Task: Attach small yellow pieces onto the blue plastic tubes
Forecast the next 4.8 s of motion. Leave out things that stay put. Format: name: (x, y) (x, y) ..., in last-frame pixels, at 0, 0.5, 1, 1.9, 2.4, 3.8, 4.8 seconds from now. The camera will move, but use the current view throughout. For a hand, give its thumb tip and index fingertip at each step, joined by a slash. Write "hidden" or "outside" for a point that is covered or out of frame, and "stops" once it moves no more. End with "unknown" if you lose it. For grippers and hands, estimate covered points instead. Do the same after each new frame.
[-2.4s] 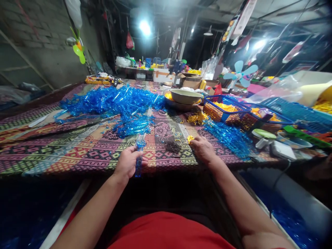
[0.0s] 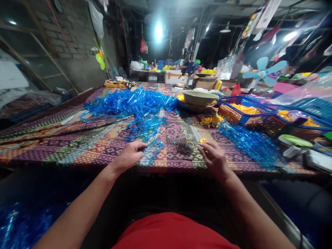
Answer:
translucent blue plastic tube half: (147, 146) (158, 152) (159, 170) (168, 184) (168, 187) (168, 190) (137, 178)
small yellow plastic piece: hidden hidden hidden hidden hidden (168, 173) (137, 161)
left hand: (142, 153)/(150, 149) (159, 158)/(160, 150) (163, 157)/(162, 161) (174, 172)/(173, 173) (175, 174)/(175, 173) (173, 178)/(175, 177) (141, 162)/(142, 168)
right hand: (200, 149)/(197, 144) (181, 158)/(179, 157) (189, 163)/(186, 162) (206, 154)/(205, 154) (204, 152)/(207, 159) (175, 175)/(170, 176) (162, 150)/(157, 146)

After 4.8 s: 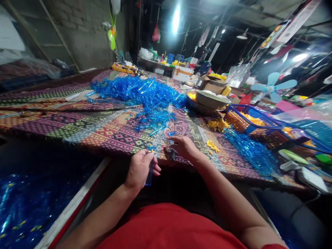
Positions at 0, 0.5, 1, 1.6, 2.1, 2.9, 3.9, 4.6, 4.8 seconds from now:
translucent blue plastic tube half: (150, 168) (160, 176) (171, 183) (168, 182) (164, 180) (163, 182) (170, 171) stops
small yellow plastic piece: (151, 151) (165, 158) (177, 165) (173, 165) (168, 163) (168, 162) (172, 167) stops
left hand: (156, 153)/(155, 159) (168, 160)/(167, 165) (179, 167)/(178, 173) (175, 167)/(174, 173) (171, 165)/(170, 171) (171, 164)/(170, 170) (174, 169)/(174, 174) stops
right hand: (171, 145)/(166, 140) (201, 150)/(200, 151) (211, 150)/(208, 151) (184, 146)/(184, 149) (180, 148)/(181, 151) (182, 151)/(181, 153) (177, 165)/(177, 167) (179, 168)/(172, 165) (179, 169)/(173, 166)

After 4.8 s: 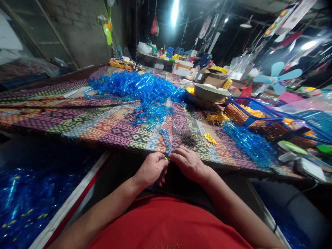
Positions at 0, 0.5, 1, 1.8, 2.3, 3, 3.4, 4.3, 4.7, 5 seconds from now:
translucent blue plastic tube half: (164, 164) (166, 162) (167, 163) (167, 164) (168, 163) (164, 173) (162, 175) (165, 162) stops
left hand: (168, 162)/(168, 166) (169, 162)/(167, 167) (169, 164)/(170, 167) (168, 164)/(170, 167) (169, 163)/(171, 166) (169, 162)/(172, 167) (170, 162)/(171, 167) (173, 159)/(172, 156) stops
right hand: (173, 160)/(168, 158) (173, 161)/(168, 159) (176, 161)/(171, 160) (175, 161)/(170, 160) (178, 159)/(173, 156) (178, 157)/(173, 157) (176, 161)/(172, 156) (177, 163)/(174, 165) (174, 163)/(173, 162) (174, 162)/(172, 161)

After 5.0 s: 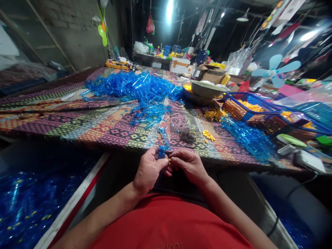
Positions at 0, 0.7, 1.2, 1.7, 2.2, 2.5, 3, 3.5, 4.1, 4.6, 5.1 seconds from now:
translucent blue plastic tube half: (161, 162) (160, 160) (162, 160) (165, 161) (165, 162) (166, 162) (166, 161) (167, 159) stops
left hand: (169, 159)/(169, 153) (169, 158)/(167, 152) (170, 161)/(169, 153) (172, 163)/(172, 156) (171, 164)/(173, 157) (171, 166)/(173, 157) (173, 164)/(174, 155) (170, 159)/(174, 159) (168, 160)/(172, 162) (170, 159)/(174, 162) (167, 159)/(170, 163)

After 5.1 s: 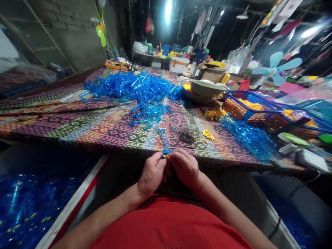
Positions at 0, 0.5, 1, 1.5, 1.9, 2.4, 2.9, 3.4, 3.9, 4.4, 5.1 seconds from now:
translucent blue plastic tube half: (164, 138) (164, 138) (164, 138) (159, 134) (152, 135) (155, 134) (159, 146) (159, 150) (156, 148) (156, 149) (161, 151)
translucent blue plastic tube half: (165, 158) (165, 157) (150, 149) (143, 156) (145, 158) (150, 160) (152, 157) (156, 157) (157, 152) (158, 151) (165, 152)
small yellow plastic piece: (166, 156) (164, 154) (153, 147) (143, 141) (144, 144) (149, 145) (156, 146) (159, 147) (160, 146) (158, 146) (154, 143)
left hand: (166, 160)/(169, 164) (167, 158)/(172, 158) (156, 152)/(156, 156) (145, 143)/(148, 146) (146, 147)/(148, 148) (150, 149)/(152, 148) (157, 150)/(158, 143) (162, 152)/(162, 142) (163, 150)/(164, 141) (159, 150)/(165, 146) (162, 155)/(165, 145)
right hand: (172, 160)/(168, 159) (170, 160)/(166, 158) (150, 154)/(151, 154) (164, 136)/(165, 128) (160, 140)/(160, 139) (160, 137)/(159, 134) (166, 144)/(163, 140) (165, 147)/(163, 142) (163, 147)/(163, 143) (160, 148)/(165, 151) (165, 147)/(165, 151)

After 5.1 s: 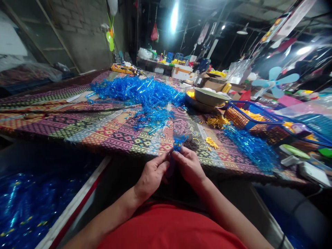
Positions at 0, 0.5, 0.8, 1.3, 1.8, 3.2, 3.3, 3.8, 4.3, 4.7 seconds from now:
translucent blue plastic tube half: (174, 158) (161, 154) (162, 155) (161, 155) (160, 154) (163, 160) (167, 164) (179, 170) (47, 176) (76, 173)
translucent blue plastic tube half: (172, 158) (159, 155) (160, 156) (159, 156) (158, 155) (162, 161) (166, 164) (178, 170) (46, 176) (74, 173)
left hand: (169, 161)/(172, 151) (168, 149)/(165, 146) (171, 154)/(168, 151) (169, 152)/(165, 149) (167, 152)/(167, 152) (167, 158)/(165, 152) (174, 167)/(175, 161) (178, 181)/(183, 179) (58, 175)/(51, 180) (78, 165)/(80, 163)
right hand: (173, 153)/(171, 157) (162, 167)/(164, 174) (162, 172)/(161, 175) (163, 172)/(162, 178) (163, 171)/(163, 179) (172, 169)/(172, 161) (175, 167)/(173, 157) (178, 173)/(175, 169) (180, 152)/(178, 150) (179, 154)/(178, 153)

